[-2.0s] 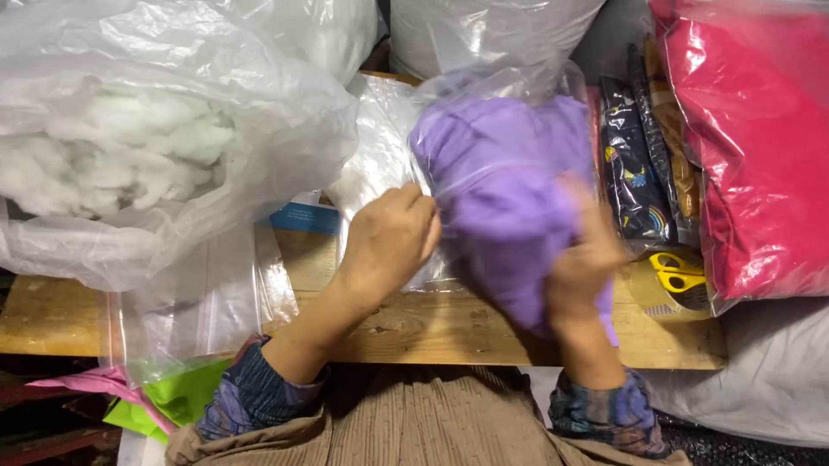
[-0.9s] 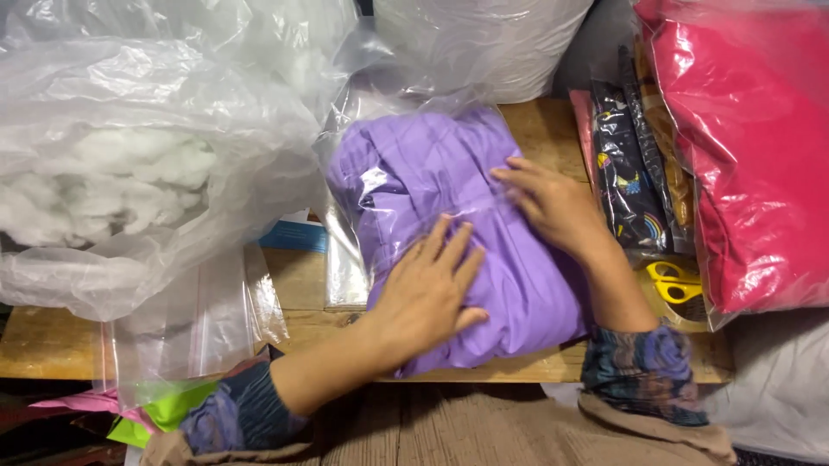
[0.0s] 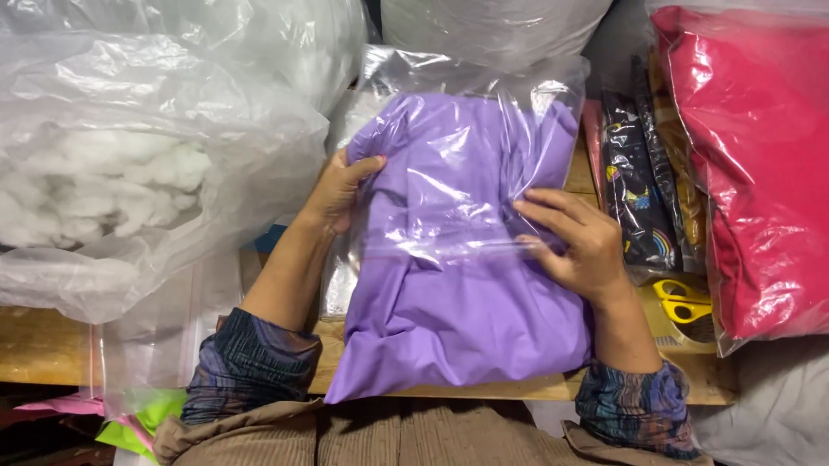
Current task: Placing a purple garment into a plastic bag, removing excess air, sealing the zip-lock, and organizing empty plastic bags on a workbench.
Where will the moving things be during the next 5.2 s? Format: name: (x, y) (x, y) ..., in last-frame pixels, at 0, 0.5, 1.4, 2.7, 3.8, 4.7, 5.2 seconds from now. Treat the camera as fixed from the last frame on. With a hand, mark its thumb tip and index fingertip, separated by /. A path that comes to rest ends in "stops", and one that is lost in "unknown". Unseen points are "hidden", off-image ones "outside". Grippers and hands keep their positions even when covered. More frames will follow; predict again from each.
purple garment: (464, 246) (462, 237) (462, 211) (482, 234) (466, 255) (484, 217) (494, 199)
clear zip-lock bag: (464, 166) (451, 151) (452, 144) (478, 140) (479, 178) (479, 153) (484, 141)
left hand: (388, 160)/(386, 145) (380, 136)/(355, 118) (452, 246)/(480, 217) (482, 236)/(516, 210) (415, 213)/(425, 207) (407, 217)/(402, 232) (407, 229)/(412, 239)
right hand: (517, 237)/(515, 206) (550, 203)/(558, 171) (486, 272)/(470, 252) (551, 248)/(582, 251) (419, 360)/(427, 298) (453, 321)/(429, 275) (445, 288)/(442, 245)

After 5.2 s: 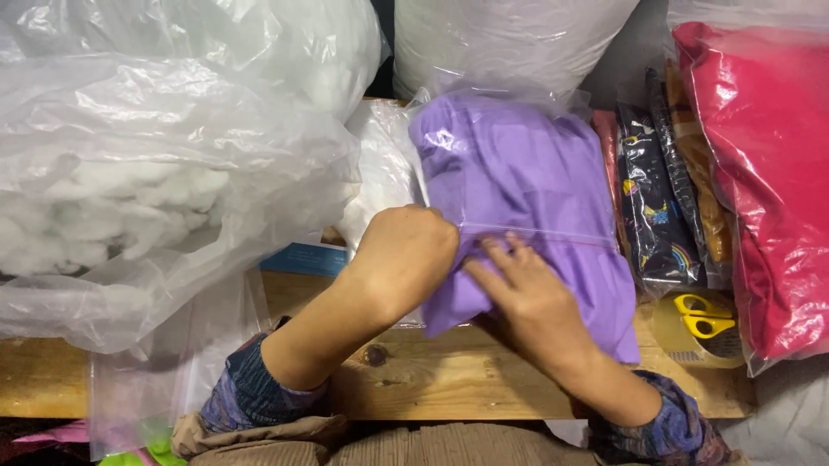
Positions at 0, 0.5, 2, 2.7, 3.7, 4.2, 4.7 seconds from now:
purple garment: (522, 217) (506, 236) (471, 231) (492, 218) (500, 219) (509, 211) (497, 213)
clear zip-lock bag: (512, 158) (492, 194) (473, 182) (479, 181) (499, 179) (510, 167) (499, 163)
left hand: (431, 247)/(436, 257) (446, 304)/(437, 309) (515, 278)/(545, 255) (446, 214)/(470, 172) (432, 259)/(426, 234) (423, 255)/(443, 215) (449, 251)/(435, 215)
right hand: (471, 308)/(470, 265) (470, 327)/(448, 310) (488, 327)/(484, 295) (528, 278)/(519, 248) (593, 294)/(590, 263) (609, 262)/(614, 227) (580, 240)/(580, 215)

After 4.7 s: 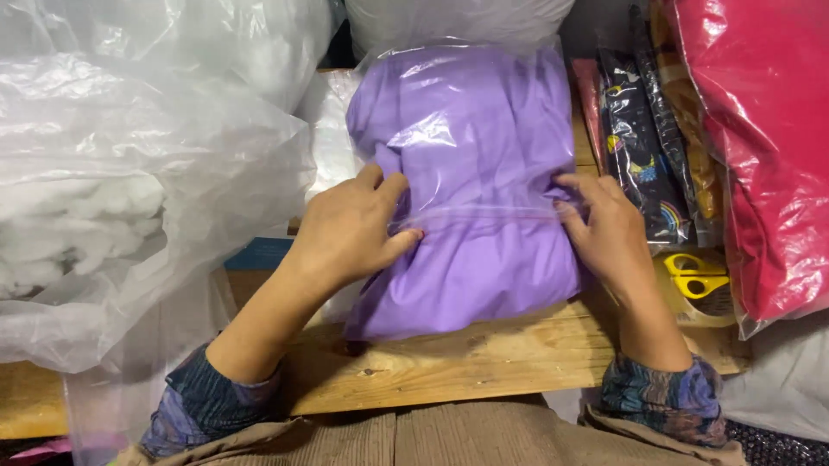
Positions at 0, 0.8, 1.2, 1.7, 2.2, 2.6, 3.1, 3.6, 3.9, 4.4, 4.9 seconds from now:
purple garment: (466, 188) (465, 164) (464, 167) (463, 163) (463, 166) (463, 165) (465, 158) (460, 162) (455, 147) stops
clear zip-lock bag: (464, 132) (459, 140) (458, 141) (459, 142) (462, 150) (464, 149) (464, 144) (457, 145) (454, 144) (456, 147) (452, 139)
left hand: (414, 236)/(398, 197) (422, 252)/(463, 196) (422, 248)/(464, 190) (369, 260)/(396, 213) (463, 303)/(486, 253) (531, 227)/(550, 210) (488, 239)/(520, 211) (427, 250)/(449, 210) (433, 258)/(458, 220) (423, 259)/(455, 222) (403, 243)/(449, 219)
right hand: (560, 207)/(559, 180) (451, 264)/(443, 229) (457, 301)/(443, 253) (401, 266)/(402, 242) (499, 329)/(498, 290) (484, 311)/(499, 275) (496, 289)/(501, 254) (401, 313)/(400, 277) (397, 280)/(412, 249) (464, 316)/(462, 264) (477, 285)/(472, 246)

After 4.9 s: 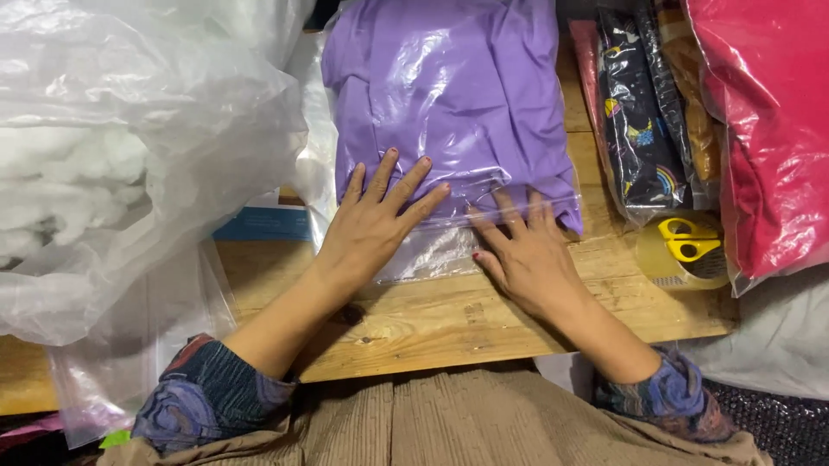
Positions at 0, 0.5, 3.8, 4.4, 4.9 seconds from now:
purple garment: (451, 110) (449, 113) (439, 71) (531, 70) (527, 68)
clear zip-lock bag: (451, 104) (449, 105) (439, 71) (531, 70) (527, 68)
left hand: (401, 213)/(447, 186) (398, 202)/(432, 172) (465, 232)/(438, 222) outside outside
right hand: (476, 254)/(470, 215) (463, 254)/(458, 241) unknown

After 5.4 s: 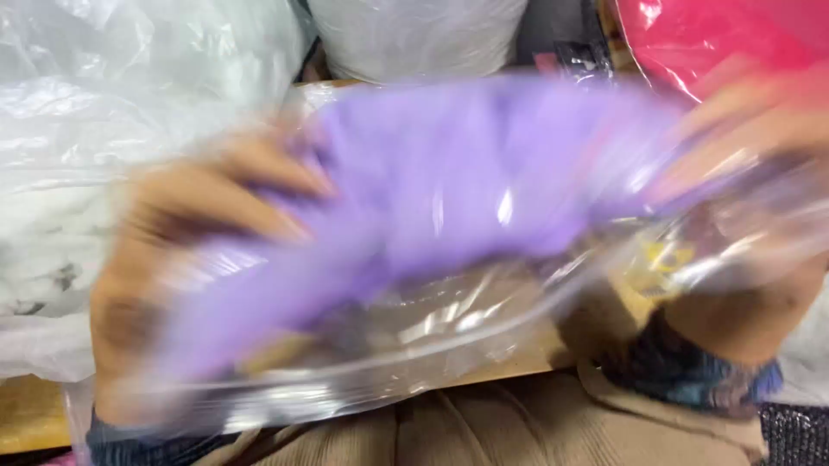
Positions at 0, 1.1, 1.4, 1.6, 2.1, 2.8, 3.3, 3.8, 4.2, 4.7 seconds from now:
purple garment: (447, 194) (452, 240) (435, 190) (442, 202) (440, 203) (435, 202) (439, 205) (443, 201) (448, 205) (438, 208)
clear zip-lock bag: (447, 227) (453, 247) (436, 196) (442, 205) (440, 206) (435, 202) (439, 205) (443, 201) (447, 195) (438, 196)
left hand: (131, 417)/(287, 234) (335, 168)/(305, 119) (338, 159)/(307, 122) (437, 177)/(409, 102) (415, 190)/(400, 140) (455, 227)/(431, 166) (451, 224)/(426, 165) (465, 353)/(519, 284) (472, 309)/(501, 258) (464, 299)/(494, 259)
right hand: (713, 210)/(666, 189) (510, 172)/(528, 115) (509, 120)/(539, 47) (458, 160)/(466, 103) (451, 173)/(458, 126) (450, 183)/(450, 133) (491, 309)/(479, 252) (543, 299)/(541, 288) (493, 333)/(493, 326) (510, 340)/(504, 329)

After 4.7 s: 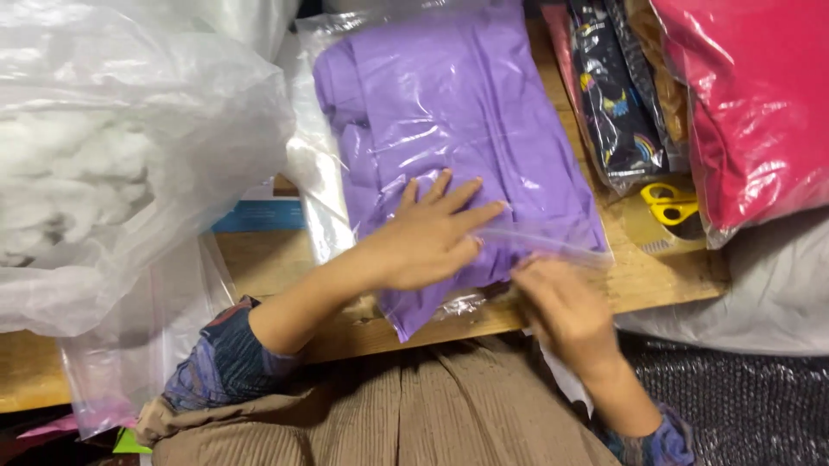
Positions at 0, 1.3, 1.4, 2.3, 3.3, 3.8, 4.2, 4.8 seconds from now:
purple garment: (447, 155) (450, 145) (451, 140) (469, 151) (469, 164) (467, 152) (473, 125) (469, 96)
clear zip-lock bag: (447, 142) (452, 158) (454, 158) (470, 162) (470, 172) (468, 160) (473, 129) (469, 99)
left hand: (473, 246)/(501, 209) (483, 181)/(477, 123) (452, 150)/(447, 96) (477, 209)/(465, 153) (415, 341)/(408, 317) (407, 343)/(399, 317) (406, 276)/(411, 268) (436, 213)/(431, 216)
right hand: (517, 287)/(511, 277) (444, 286)/(429, 229) (427, 268)/(416, 245) (568, 323)/(556, 311) (462, 346)/(454, 305) (461, 306)/(457, 297) (484, 219)/(494, 226) (481, 230)/(485, 182)

